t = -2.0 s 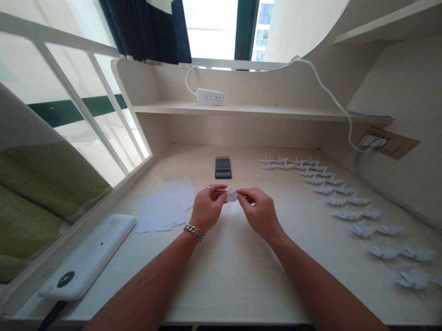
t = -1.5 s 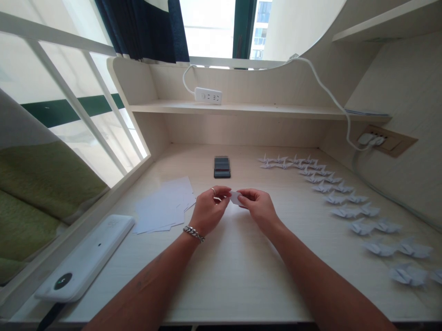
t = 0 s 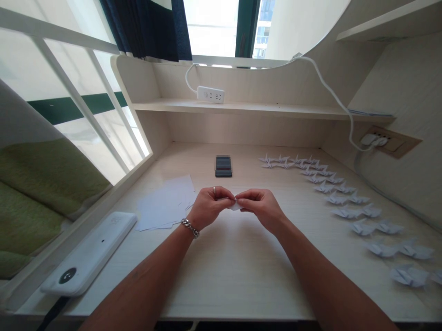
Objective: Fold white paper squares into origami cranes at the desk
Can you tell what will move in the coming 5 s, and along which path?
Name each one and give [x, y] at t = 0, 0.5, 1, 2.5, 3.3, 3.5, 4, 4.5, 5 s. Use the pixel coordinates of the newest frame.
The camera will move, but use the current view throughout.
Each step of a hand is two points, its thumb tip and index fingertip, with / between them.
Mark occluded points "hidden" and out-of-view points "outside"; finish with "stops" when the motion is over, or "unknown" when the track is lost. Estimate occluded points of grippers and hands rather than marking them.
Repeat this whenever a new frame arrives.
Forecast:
small folded white paper: [235, 205] [235, 202] [235, 201] [231, 207] [236, 195] [235, 198] [234, 194] [233, 198] [235, 202]
left hand: [235, 202]/[235, 200] [234, 200]/[234, 194] [235, 198]/[233, 194] [233, 194]/[230, 190] [235, 193]/[231, 195] [237, 196]/[236, 197] [236, 197]/[234, 189] [237, 200]/[234, 197] [237, 201]/[234, 199]
right hand: [237, 200]/[235, 198] [237, 199]/[236, 197] [234, 200]/[237, 197] [232, 203]/[234, 209] [234, 200]/[235, 199] [236, 196]/[235, 194] [238, 195]/[235, 191] [235, 198]/[235, 196] [235, 200]/[235, 198]

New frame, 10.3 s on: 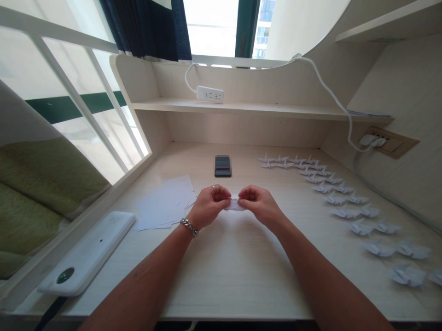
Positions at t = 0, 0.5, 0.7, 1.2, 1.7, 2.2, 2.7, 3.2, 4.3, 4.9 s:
small folded white paper: [235, 204] [236, 202] [236, 200] [232, 196] [233, 197] [235, 202] stops
right hand: [238, 202]/[239, 198] [240, 202]/[239, 196] [245, 196]/[243, 191] [234, 195]/[229, 193] [236, 196]/[234, 199] [233, 200]/[235, 200] [234, 201]/[234, 199] [233, 202]/[234, 199] [237, 199]/[236, 197] [235, 201]/[235, 206]

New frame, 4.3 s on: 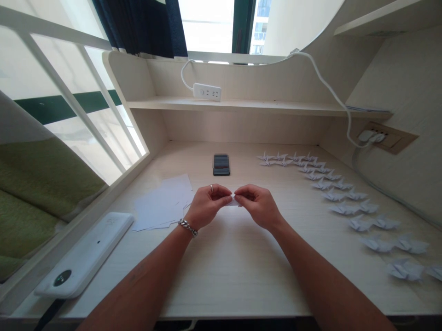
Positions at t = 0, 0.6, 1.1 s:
right hand: [236, 197]/[235, 196] [234, 200]/[234, 204] [235, 200]/[234, 205]

